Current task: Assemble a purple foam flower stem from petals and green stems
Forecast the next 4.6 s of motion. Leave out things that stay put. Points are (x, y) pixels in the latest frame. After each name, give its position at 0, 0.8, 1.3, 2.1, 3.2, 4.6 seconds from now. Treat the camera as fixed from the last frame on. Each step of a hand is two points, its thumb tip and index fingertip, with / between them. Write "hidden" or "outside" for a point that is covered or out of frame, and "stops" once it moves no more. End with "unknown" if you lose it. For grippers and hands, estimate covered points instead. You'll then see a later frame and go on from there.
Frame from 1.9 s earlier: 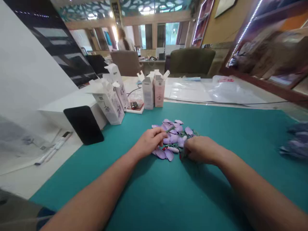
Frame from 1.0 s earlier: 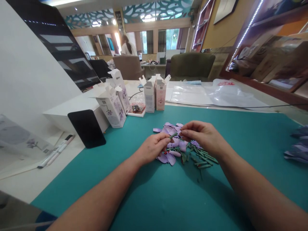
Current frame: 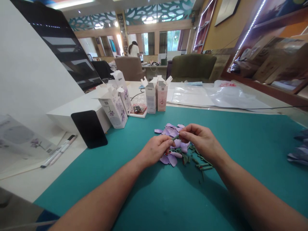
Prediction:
left hand: (173, 141)/(175, 149) (172, 141)/(173, 150) (173, 141)/(173, 151) (170, 139)/(172, 145) (170, 140)/(174, 140) (171, 140)/(168, 149)
right hand: (179, 133)/(182, 137) (178, 132)/(181, 138) (177, 134)/(179, 139) (192, 146)/(187, 149) (181, 140)/(177, 133) (179, 130)/(178, 133)

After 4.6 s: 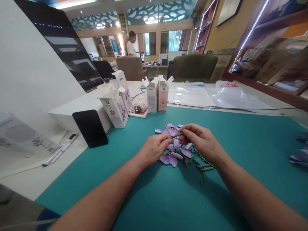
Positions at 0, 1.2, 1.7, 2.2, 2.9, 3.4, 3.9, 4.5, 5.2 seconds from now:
left hand: (172, 140)/(169, 149) (171, 141)/(168, 151) (167, 138)/(170, 144) (171, 141)/(176, 143) (172, 137)/(172, 144) (172, 139)/(173, 145) (173, 142)/(172, 147) (172, 140)/(171, 149) (172, 140)/(171, 150)
right hand: (180, 130)/(179, 133) (177, 131)/(176, 136) (180, 130)/(179, 129) (181, 130)/(179, 128) (189, 158)/(186, 162) (187, 158)/(185, 161) (183, 155)/(182, 158) (180, 132)/(182, 134) (179, 131)/(181, 135)

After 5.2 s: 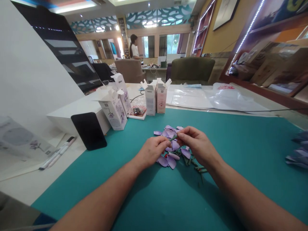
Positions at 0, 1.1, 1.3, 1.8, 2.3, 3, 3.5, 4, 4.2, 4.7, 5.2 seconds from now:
long green flower stem: (173, 139) (171, 141) (167, 145) (170, 140) (168, 138) (168, 139) (169, 139) (168, 139) (169, 139) (159, 130) (158, 131)
left hand: (170, 142)/(169, 152) (170, 140)/(169, 151) (167, 136)/(171, 143) (169, 144)/(169, 148) (166, 142)/(168, 145) (168, 143)/(169, 146) (169, 143)/(169, 146) (168, 142)/(167, 145) (167, 143)/(168, 145) (160, 134)/(161, 134) (158, 134)/(159, 135)
right hand: (177, 133)/(179, 137) (176, 134)/(177, 137) (178, 132)/(179, 137) (177, 133)/(179, 139) (189, 134)/(183, 134) (203, 143)/(199, 147) (200, 133)/(195, 134) (202, 137)/(197, 138) (198, 137)/(192, 137) (173, 148)/(167, 143) (178, 143)/(174, 144)

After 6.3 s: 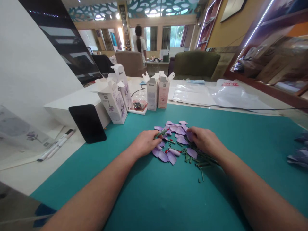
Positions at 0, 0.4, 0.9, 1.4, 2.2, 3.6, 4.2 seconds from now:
long green flower stem: (159, 134) (160, 134) (160, 134) (160, 134) (168, 140) (170, 135) (171, 135)
left hand: (161, 140)/(162, 141) (161, 140)/(162, 140) (161, 139)/(162, 141) (162, 140)/(163, 141) (170, 140)/(166, 147) (169, 137)/(168, 145) (169, 138)/(169, 145)
right hand: (191, 134)/(187, 133) (193, 133)/(187, 134) (188, 138)/(186, 140) (189, 141)/(187, 144) (187, 141)/(184, 142) (179, 133)/(178, 131) (178, 134)/(178, 133)

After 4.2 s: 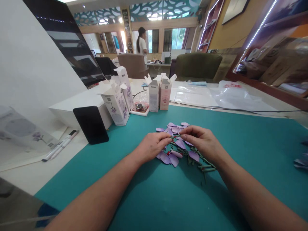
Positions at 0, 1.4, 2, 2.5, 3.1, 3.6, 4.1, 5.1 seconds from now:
left hand: (171, 140)/(171, 147) (172, 141)/(169, 149) (172, 142)/(167, 151) (171, 139)/(169, 148) (172, 142)/(174, 144) (171, 142)/(170, 149) (171, 142)/(175, 144) (170, 143)/(174, 140)
right hand: (180, 136)/(180, 135) (179, 138)/(179, 138) (177, 140)/(176, 140) (180, 133)/(178, 133) (178, 135)/(181, 137) (188, 126)/(190, 129) (184, 127)/(184, 132) (189, 125)/(185, 126)

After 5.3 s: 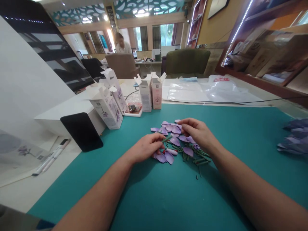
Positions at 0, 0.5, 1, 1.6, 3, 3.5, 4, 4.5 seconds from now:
right hand: (181, 126)/(178, 125) (186, 130)/(186, 133) (198, 132)/(196, 135) (198, 150)/(195, 153) (198, 134)/(191, 136) (193, 137)/(189, 139) (192, 140)/(191, 142) (182, 139)/(180, 138)

